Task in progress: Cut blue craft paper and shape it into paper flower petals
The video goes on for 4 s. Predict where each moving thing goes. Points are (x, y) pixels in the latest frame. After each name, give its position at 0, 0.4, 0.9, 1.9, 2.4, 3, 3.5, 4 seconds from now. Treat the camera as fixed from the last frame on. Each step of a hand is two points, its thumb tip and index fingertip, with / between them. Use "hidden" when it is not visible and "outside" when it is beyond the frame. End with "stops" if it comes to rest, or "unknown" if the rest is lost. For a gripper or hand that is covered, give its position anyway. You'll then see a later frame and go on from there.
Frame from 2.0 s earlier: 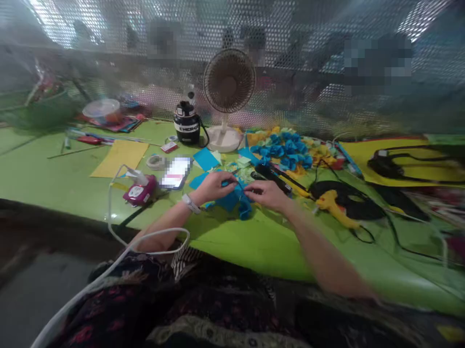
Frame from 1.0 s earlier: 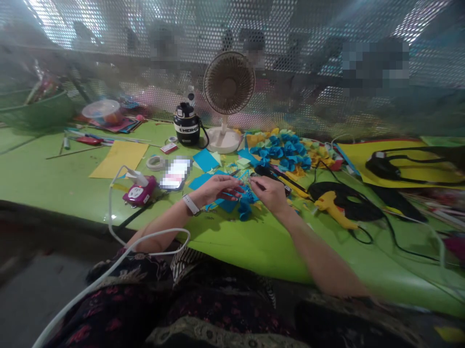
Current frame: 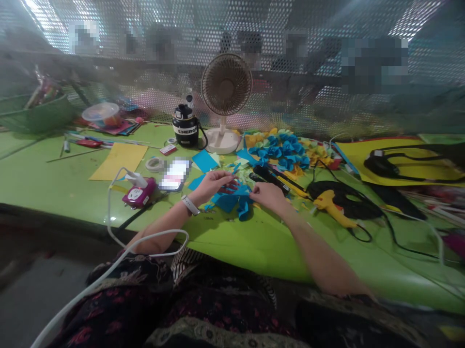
thin blue paper strip: (242, 186) (248, 171) (241, 174) (243, 177) stops
right hand: (251, 194)/(254, 196) (258, 170)/(265, 173) (249, 177)/(251, 179) (250, 177)/(252, 181) (250, 179)/(252, 183) (248, 180)/(250, 185) (239, 191)/(241, 185) (241, 187)/(240, 185)

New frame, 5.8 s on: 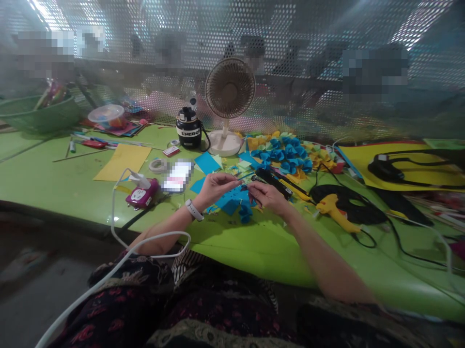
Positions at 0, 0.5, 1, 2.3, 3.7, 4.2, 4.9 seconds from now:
left hand: (242, 184)/(238, 184) (241, 184)/(239, 183) (239, 180)/(235, 182) (241, 182)/(237, 181) (241, 183)/(236, 182) (241, 183)/(234, 184) (236, 176)/(232, 177)
right hand: (247, 188)/(248, 197) (246, 191)/(244, 197) (243, 191)/(240, 188) (244, 189)/(243, 188) (245, 188)/(244, 193) (240, 195)/(242, 190) (242, 192)/(244, 190)

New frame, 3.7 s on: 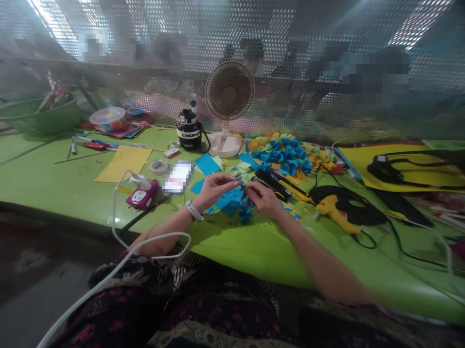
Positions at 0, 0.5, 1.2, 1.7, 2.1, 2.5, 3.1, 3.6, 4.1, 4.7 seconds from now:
left hand: (240, 184)/(235, 183) (240, 184)/(234, 185) (235, 177)/(232, 178) (233, 174)/(231, 175) (234, 175)/(232, 176) (234, 174)/(232, 176) (234, 175)/(232, 176) (234, 175)/(231, 176) (233, 174)/(231, 176) (238, 183)/(234, 186)
right hand: (244, 189)/(244, 194) (240, 196)/(242, 191) (242, 193)/(244, 191) (242, 193)/(242, 193) (242, 192)/(242, 190) (240, 195)/(243, 190) (243, 190)/(241, 191) (242, 194)/(245, 193) (241, 193)/(246, 196) (253, 184)/(257, 183)

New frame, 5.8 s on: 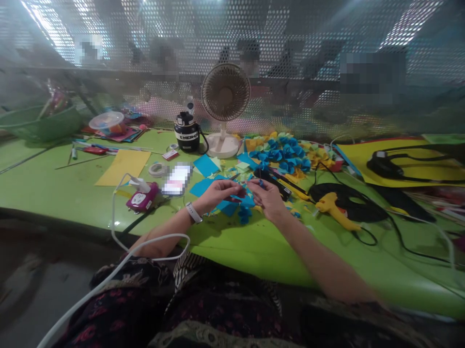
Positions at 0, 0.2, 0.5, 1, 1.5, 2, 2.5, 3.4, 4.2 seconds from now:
left hand: (242, 188)/(240, 191) (242, 188)/(242, 189) (242, 188)/(241, 189) (237, 180)/(236, 181) (238, 183)/(237, 182) (238, 182)/(237, 184) (240, 184)/(237, 185) stops
right hand: (246, 183)/(249, 185) (248, 182)/(250, 184) (247, 181)/(249, 184) (247, 183)/(251, 195) (247, 183)/(253, 196) (245, 186)/(248, 197) (244, 186)/(245, 196) stops

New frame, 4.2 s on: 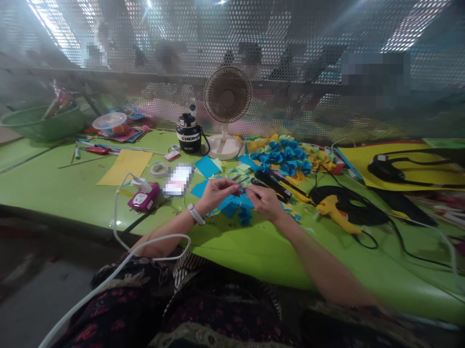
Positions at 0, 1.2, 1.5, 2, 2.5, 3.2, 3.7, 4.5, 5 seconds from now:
right hand: (245, 191)/(243, 198) (245, 190)/(238, 187) (243, 192)/(239, 186) (242, 193)/(239, 191) (243, 191)/(241, 189) (244, 190)/(240, 187) (241, 194)/(240, 188) (243, 192)/(242, 192) (244, 191)/(242, 192)

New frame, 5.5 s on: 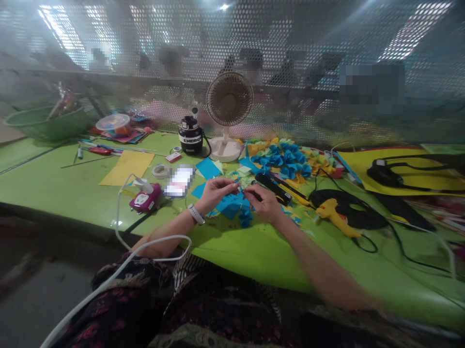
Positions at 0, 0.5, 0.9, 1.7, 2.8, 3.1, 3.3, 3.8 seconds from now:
blue paper flower: (246, 217) (246, 217) (246, 217) (246, 217) (246, 217) (246, 217) (246, 217) (249, 202)
thin blue paper strip: (240, 188) (240, 187) (239, 182) (243, 189) (245, 203) (244, 199) (242, 196) hidden
left hand: (239, 185)/(236, 187) (236, 181)/(233, 184) (231, 175)/(229, 177) (239, 192)/(241, 190) (244, 206)/(232, 211) (242, 197)/(227, 205) (240, 195)/(228, 203) (244, 194)/(238, 188)
right hand: (244, 194)/(242, 194) (243, 194)/(243, 196) (247, 191)/(246, 192) (245, 194)/(243, 188) (249, 203)/(247, 206) (253, 206)/(246, 203) (253, 213)/(244, 213) (253, 200)/(254, 200)

